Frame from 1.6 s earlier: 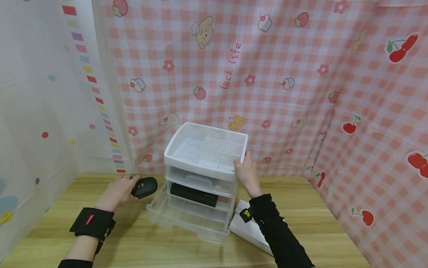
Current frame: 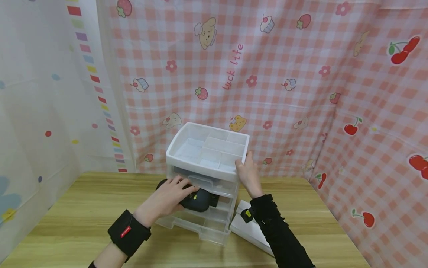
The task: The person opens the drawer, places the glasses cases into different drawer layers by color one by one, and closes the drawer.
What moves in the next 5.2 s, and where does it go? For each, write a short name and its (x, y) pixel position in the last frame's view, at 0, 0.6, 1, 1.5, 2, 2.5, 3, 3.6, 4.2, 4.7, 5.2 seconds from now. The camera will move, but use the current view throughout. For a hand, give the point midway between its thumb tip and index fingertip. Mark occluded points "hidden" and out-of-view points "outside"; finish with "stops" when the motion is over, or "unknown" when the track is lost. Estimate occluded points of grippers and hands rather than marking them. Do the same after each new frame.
black oval glasses case with yellow lettering: (183, 196) (190, 207) (190, 208) (191, 207) (192, 207) (193, 199) (193, 199) (193, 199) (193, 199) hidden hidden
clear plastic drawer with dividers: (192, 214) (192, 214) (192, 214) (192, 214) (192, 214) (192, 214) (191, 214) (194, 205) (198, 198) (201, 195) (201, 194)
left hand: (192, 196) (196, 205) (197, 207) (196, 206) (197, 205) (194, 231) (193, 225) (197, 212) (201, 201) (204, 195) (204, 193)

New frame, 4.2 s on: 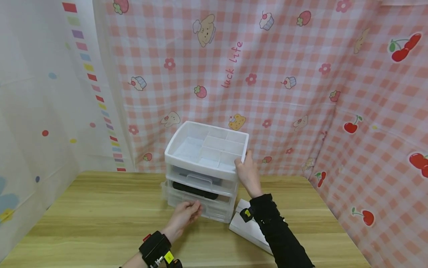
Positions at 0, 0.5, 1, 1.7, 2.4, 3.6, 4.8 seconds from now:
left hand: (201, 201) (203, 195) (203, 193) (203, 193) (183, 155) (173, 146) (174, 146)
right hand: (238, 154) (238, 154) (237, 154) (238, 154) (237, 155) (227, 191) (201, 210)

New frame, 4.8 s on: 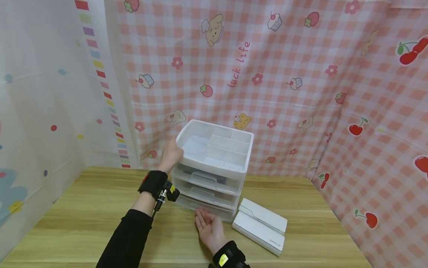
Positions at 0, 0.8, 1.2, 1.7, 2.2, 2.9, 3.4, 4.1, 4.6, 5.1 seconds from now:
clear plastic drawer: (203, 208) (198, 216) (193, 223) stops
white rectangular glasses case with logo: (259, 234) (259, 234) (259, 234) (259, 234) (259, 234) (259, 234) (259, 234) (262, 231) (255, 225) (233, 222)
right hand: (204, 208) (197, 222) (190, 233) (182, 244) (203, 220) (251, 225) (253, 228) (259, 227) (249, 221) (228, 219)

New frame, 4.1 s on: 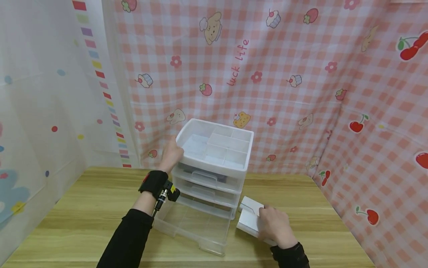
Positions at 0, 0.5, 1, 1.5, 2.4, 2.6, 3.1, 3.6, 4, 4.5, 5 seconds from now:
white rectangular glasses case with logo: (263, 229) (255, 223) (234, 220) (208, 213) (199, 217) (199, 217) (200, 210) stops
right hand: (260, 225) (250, 220) (229, 217) (206, 213) (198, 215) (198, 214) (198, 204) (199, 206) (205, 209) (225, 204) (252, 201)

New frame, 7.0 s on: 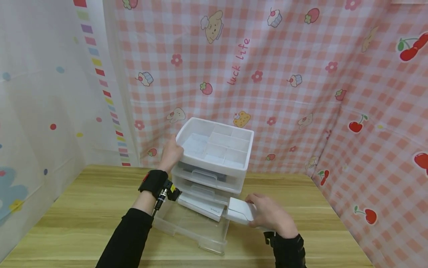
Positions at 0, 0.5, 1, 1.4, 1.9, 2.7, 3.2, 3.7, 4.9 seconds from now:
clear plastic drawer: (193, 223) (193, 223) (193, 223) (193, 223) (193, 223) (193, 223) (193, 224) (193, 224) (203, 207)
white rectangular glasses case with curved flap line: (253, 215) (222, 213) (201, 213) (195, 216) (195, 219) (195, 220) (196, 220) (196, 220) hidden
right hand: (245, 211) (216, 207) (195, 207) (190, 211) (191, 219) (186, 210) (184, 231) (184, 231) (202, 204)

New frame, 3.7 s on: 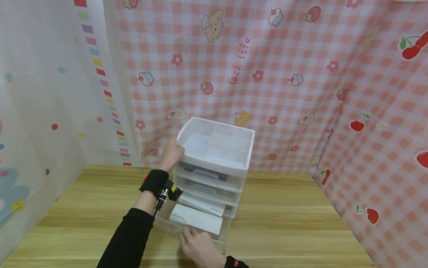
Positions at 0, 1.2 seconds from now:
clear plastic drawer: (194, 223) (204, 206)
right hand: (185, 230) (203, 204)

